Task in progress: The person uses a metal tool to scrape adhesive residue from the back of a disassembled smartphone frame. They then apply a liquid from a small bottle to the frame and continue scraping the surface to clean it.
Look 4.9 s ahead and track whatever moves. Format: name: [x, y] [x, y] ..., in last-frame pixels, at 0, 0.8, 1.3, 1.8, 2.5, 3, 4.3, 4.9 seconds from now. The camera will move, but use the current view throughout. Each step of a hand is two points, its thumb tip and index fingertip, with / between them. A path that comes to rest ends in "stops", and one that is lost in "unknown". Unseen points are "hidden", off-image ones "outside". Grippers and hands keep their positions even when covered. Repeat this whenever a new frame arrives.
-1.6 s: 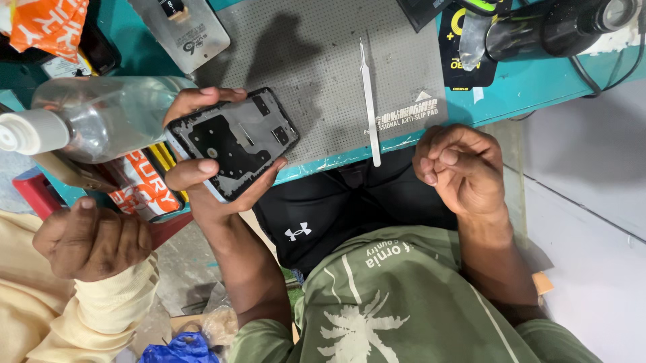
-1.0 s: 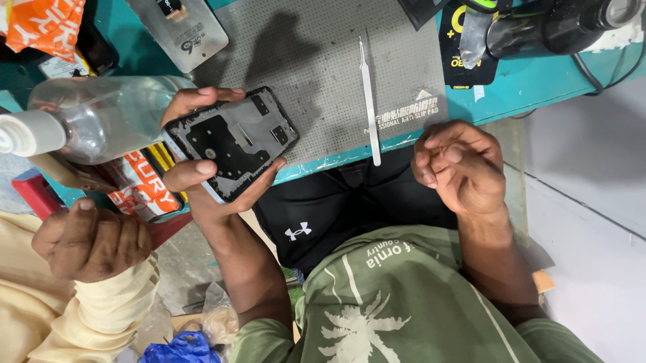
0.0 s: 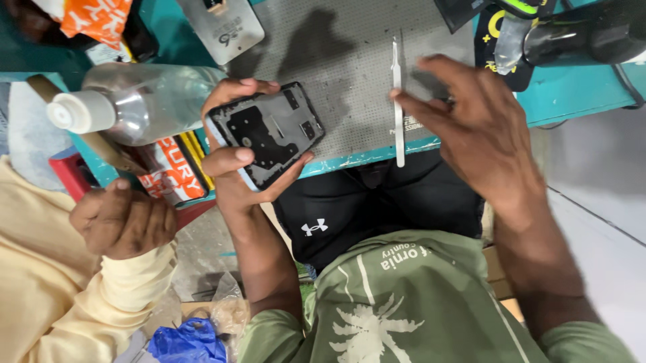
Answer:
disassembled smartphone frame: [266, 134] [277, 127] [287, 114] [286, 112] [285, 114] [282, 112] stops
metal tweezers: [398, 103] [446, 163] [386, 165] [376, 164] [381, 158] [378, 153] [363, 144] [367, 145]
left hand: [315, 150]/[246, 147] [323, 148]/[260, 142] [333, 141]/[279, 121] [331, 139]/[279, 133] [330, 143]/[280, 139] [331, 143]/[273, 138] [324, 137]/[257, 124] [324, 138]/[260, 127]
right hand: [432, 109]/[399, 96] [422, 157]/[432, 135] [373, 162]/[374, 137] [365, 162]/[366, 138] [371, 160]/[367, 133] [369, 155]/[361, 130] [354, 142]/[344, 115] [362, 146]/[354, 120]

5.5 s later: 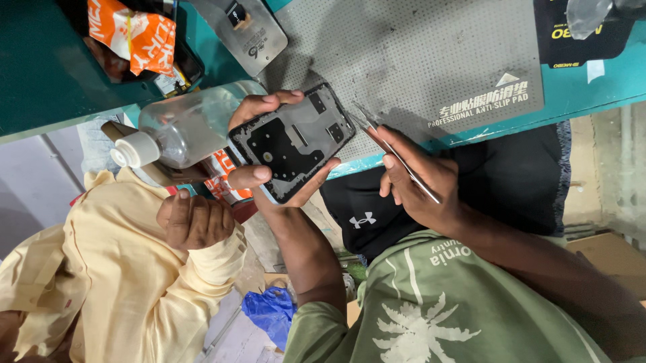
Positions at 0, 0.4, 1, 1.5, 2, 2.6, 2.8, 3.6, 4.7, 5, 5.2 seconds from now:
metal tweezers: [396, 158] [393, 158] [396, 156] [398, 154] [395, 155] [393, 153] [392, 152] [380, 136] [399, 141] stops
left hand: [345, 161]/[272, 165] [347, 162]/[270, 166] [346, 165]/[272, 172] [346, 163]/[271, 169] [346, 165]/[274, 170] [348, 162]/[276, 166] [349, 161]/[278, 165] [349, 161]/[282, 165] [336, 169]/[285, 105] [338, 173]/[284, 109] [343, 171]/[287, 125]
right hand: [388, 160]/[381, 128] [384, 158]/[376, 127] [388, 159]/[381, 126] [391, 157]/[382, 126] [386, 157]/[377, 126] [383, 154]/[374, 124] [381, 151]/[372, 123] [366, 132]/[356, 104] [382, 138]/[376, 107] [384, 141]/[377, 108] [385, 143]/[378, 109]

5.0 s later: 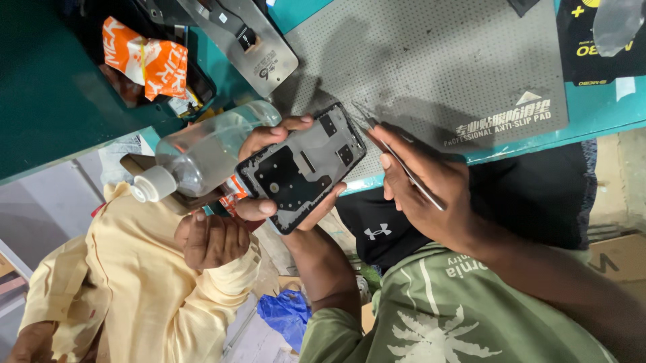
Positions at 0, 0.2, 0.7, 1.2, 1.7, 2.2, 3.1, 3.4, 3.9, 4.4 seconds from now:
disassembled smartphone frame: [302, 166] [304, 168] [302, 173] [308, 172] [313, 173] stops
metal tweezers: [400, 163] [399, 165] [404, 171] [404, 170] [403, 165] [407, 166] [410, 170] [403, 170] [409, 170] [423, 168]
left hand: [339, 193]/[284, 135] [344, 191]/[287, 150] [330, 207]/[281, 148] [346, 199]/[291, 185] [350, 196]/[297, 140] [317, 209]/[300, 139] [314, 211]/[302, 139] [316, 213]/[297, 143] [305, 215]/[297, 140] [302, 212]/[283, 111]
right hand: [383, 162]/[376, 129] [385, 163]/[377, 130] [385, 168]/[379, 135] [386, 168]/[380, 133] [385, 163]/[378, 128] [390, 165]/[383, 129] [393, 165]/[384, 134] [383, 165]/[379, 130] [389, 162]/[382, 131] [392, 158]/[396, 124]

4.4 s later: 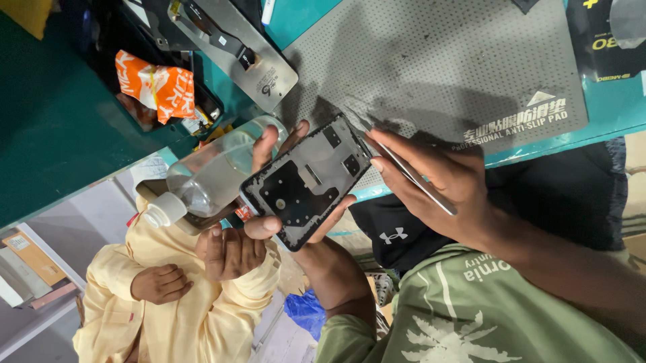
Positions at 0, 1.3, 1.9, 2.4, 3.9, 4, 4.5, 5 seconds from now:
metal tweezers: [407, 169] [402, 181] [424, 186] [431, 188] [423, 192] [424, 194] [407, 185] [398, 175]
left hand: [294, 223]/[270, 128] [346, 211]/[288, 135] [356, 202]/[297, 144] [351, 199]/[288, 142] [358, 203]/[306, 150] [360, 201]/[308, 147] [328, 216]/[299, 149] [293, 226]/[292, 149]
right hand: [377, 162]/[375, 129] [376, 169]/[375, 140] [403, 177]/[401, 152] [407, 185]/[403, 161] [400, 186]/[395, 158] [403, 190]/[396, 161] [385, 185]/[379, 150] [375, 168]/[367, 137]

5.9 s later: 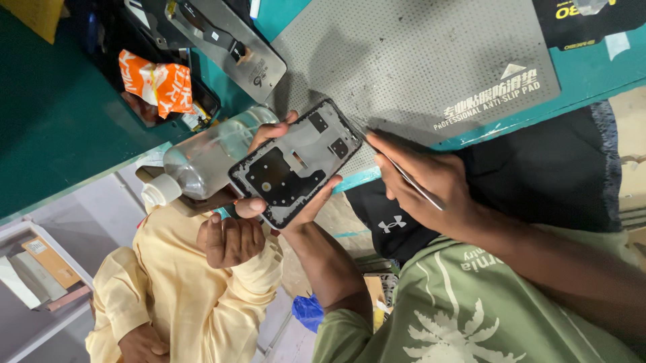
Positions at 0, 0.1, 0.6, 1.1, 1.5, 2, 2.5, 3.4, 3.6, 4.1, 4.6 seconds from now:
disassembled smartphone frame: [297, 163] [297, 164] [297, 162] [293, 159] [275, 184] [269, 190] [248, 152] [262, 152] [259, 151] [250, 160] [255, 159]
metal tweezers: [400, 170] [397, 172] [389, 162] [395, 165] [387, 127] [282, 162] stops
green and black toothbrush: hidden hidden hidden hidden hidden outside [421, 50] [408, 161] [403, 150] [426, 141] [434, 119]
left hand: [340, 185]/[283, 130] [341, 187]/[285, 129] [344, 181]/[282, 135] [338, 177]/[277, 143] [303, 214]/[246, 153] [253, 232]/[285, 159] [236, 190]/[247, 104] [249, 208]/[275, 83] [243, 200]/[272, 90] [237, 211]/[261, 101] [238, 210]/[274, 101]
right hand: [379, 162]/[371, 134] [376, 162]/[369, 132] [368, 158]/[362, 125] [374, 161]/[365, 129] [378, 125]/[359, 97] [394, 19]/[380, 1] [423, 66]/[405, 57] [396, 167]/[379, 172] [397, 153]/[372, 164] [426, 145]/[400, 150] [414, 130]/[388, 140]

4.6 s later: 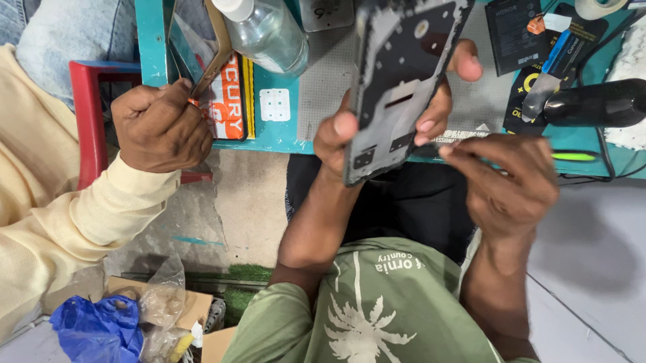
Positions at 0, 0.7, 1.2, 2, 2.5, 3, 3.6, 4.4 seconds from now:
disassembled smartphone frame: [402, 86] [395, 79] [380, 81] [354, 112] [326, 123] [409, 105] [428, 91] [373, 84]
green and black toothbrush: [505, 154] [476, 152] [435, 174] [458, 185] [449, 181] [460, 191] [433, 204] [460, 205]
left hand: [339, 121]/[449, 55] [340, 108]/[434, 41] [331, 114]/[416, 35] [317, 195]/[422, 66] [286, 130]/[346, 96] [186, 95]/[183, 80] [329, 163]/[383, 102] [309, 72]/[412, 68]
right hand: [468, 157]/[448, 153] [448, 166]/[433, 159] [398, 185]/[384, 180] [430, 180]/[431, 177] [432, 170]/[429, 170] [447, 178]/[449, 184] [423, 200]/[424, 199] [455, 196]/[454, 204]

